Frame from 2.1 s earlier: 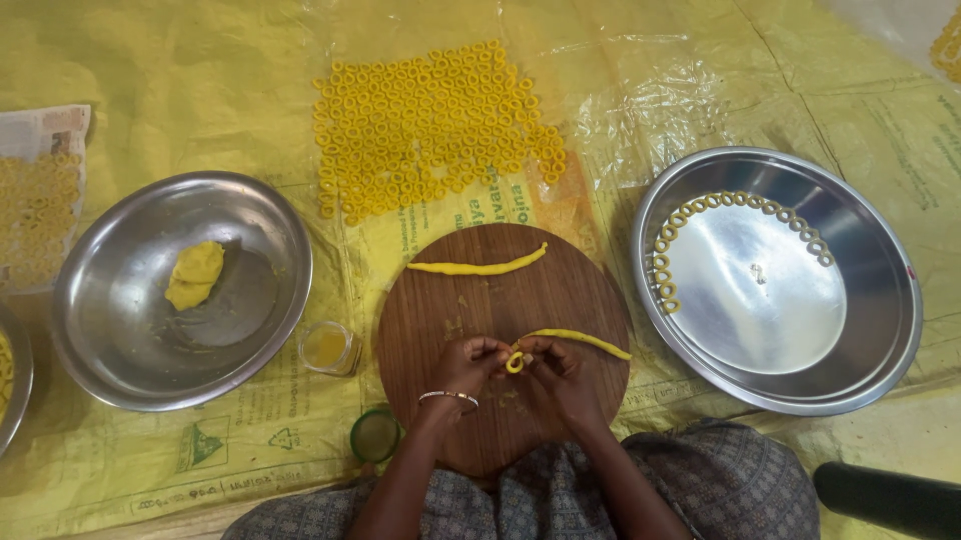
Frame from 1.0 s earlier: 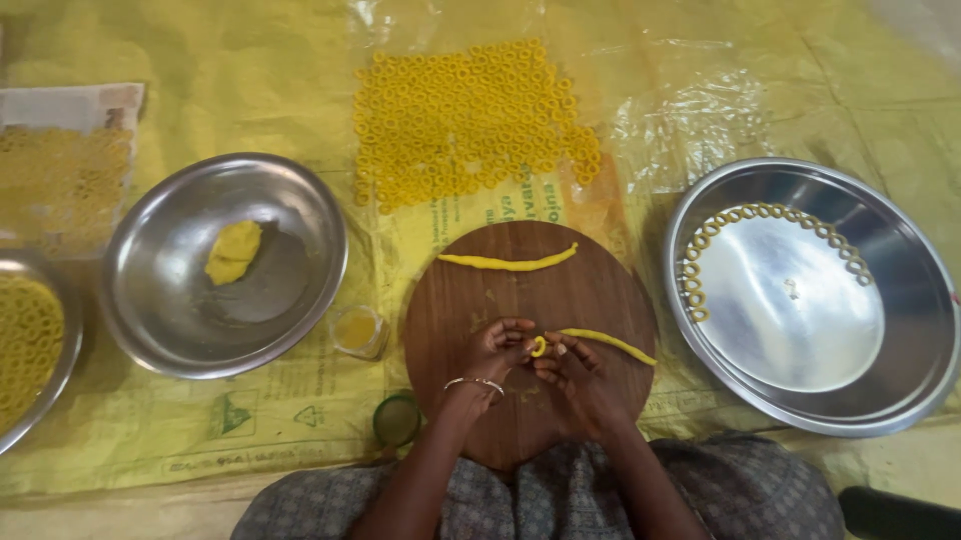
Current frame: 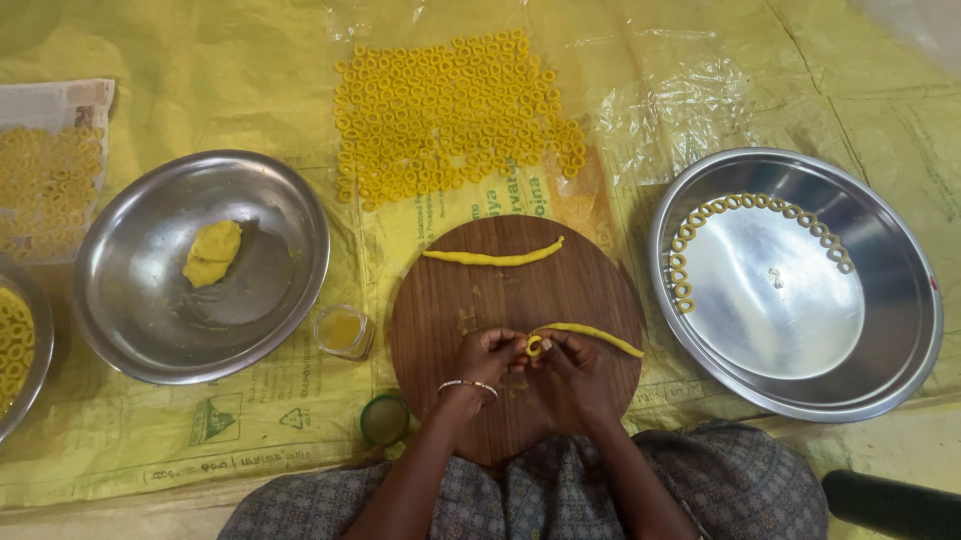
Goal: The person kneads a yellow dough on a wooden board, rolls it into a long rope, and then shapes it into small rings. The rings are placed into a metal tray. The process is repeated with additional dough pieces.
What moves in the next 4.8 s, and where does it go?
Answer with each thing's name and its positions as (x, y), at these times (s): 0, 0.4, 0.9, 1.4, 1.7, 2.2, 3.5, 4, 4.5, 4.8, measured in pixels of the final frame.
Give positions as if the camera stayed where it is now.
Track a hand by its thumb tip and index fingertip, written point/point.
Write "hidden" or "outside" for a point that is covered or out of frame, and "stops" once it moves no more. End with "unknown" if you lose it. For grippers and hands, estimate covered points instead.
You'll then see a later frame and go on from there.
small yellow dough ring: (533, 347) (532, 340) (528, 340) (424, 329) stops
left hand: (524, 339)/(528, 342) (523, 338)/(524, 339) (520, 340)/(516, 325) (417, 323)/(413, 319) (418, 327)/(415, 325) (533, 380)/(534, 368) (545, 376)/(542, 360) (533, 362)/(531, 343) (479, 376)/(479, 350) (494, 375)/(482, 356)
right hand: (543, 344)/(533, 337) (545, 344)/(534, 332) (546, 341)/(538, 328) (548, 342)/(540, 331) (549, 342)/(541, 333) (549, 339)/(541, 332) (549, 341)/(540, 337) (548, 345)/(544, 345) (566, 353)/(558, 339) (600, 352)/(589, 322)

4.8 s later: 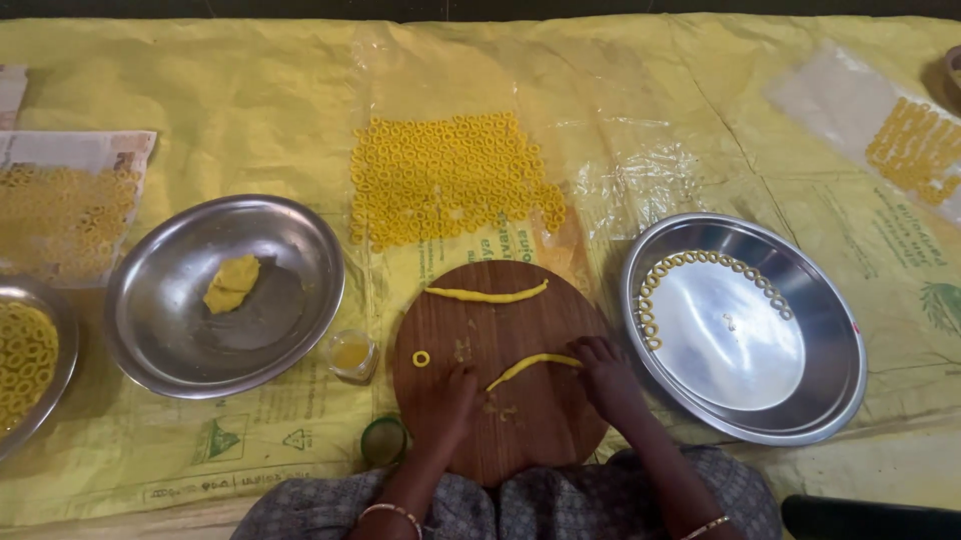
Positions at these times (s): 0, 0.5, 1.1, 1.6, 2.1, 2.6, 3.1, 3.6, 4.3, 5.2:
left hand: (486, 394)/(476, 377) (484, 388)/(477, 371) (467, 380)/(473, 355) (456, 366)/(461, 340) (461, 372)/(461, 337) (466, 357)/(465, 346) (460, 358)/(461, 339) (459, 367)/(460, 334) (463, 369)/(460, 336) (462, 365)/(462, 348)
right hand: (580, 375)/(570, 348) (585, 372)/(579, 351) (583, 373)/(574, 352) (490, 376)/(495, 335) (486, 383)/(493, 343) (486, 383)/(495, 343) (513, 382)/(510, 355) (490, 389)/(491, 353) (493, 380)/(499, 342) (496, 379)/(507, 341)

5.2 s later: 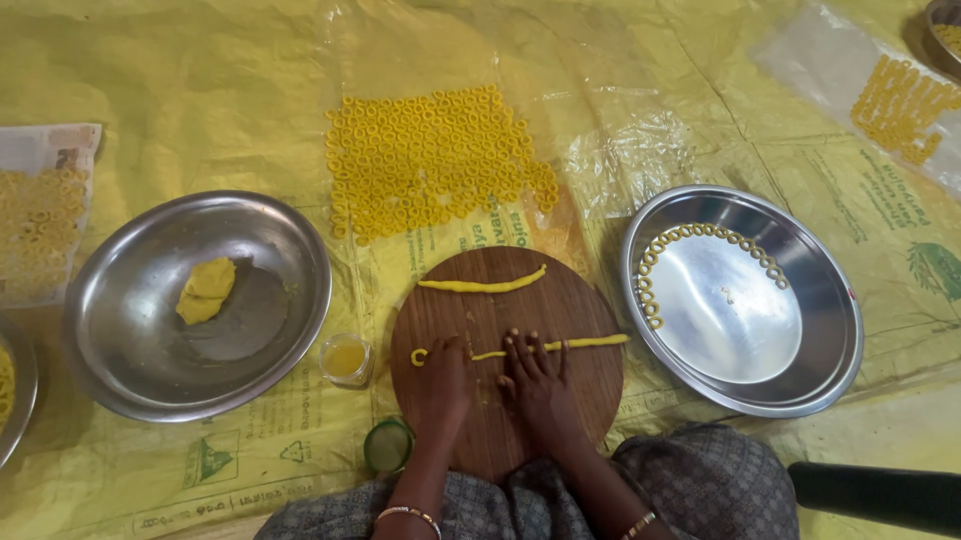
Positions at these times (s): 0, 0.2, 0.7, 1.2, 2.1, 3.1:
left hand: (465, 365)/(463, 347) (467, 363)/(466, 350) (466, 359)/(466, 354) (467, 364)/(464, 353) (463, 363)/(462, 353) (489, 366)/(493, 347)
right hand: (501, 377)/(510, 337) (502, 400)/(515, 356) (508, 389)/(519, 350) (512, 378)/(522, 338) (517, 374)/(527, 336) (570, 380)/(559, 357)

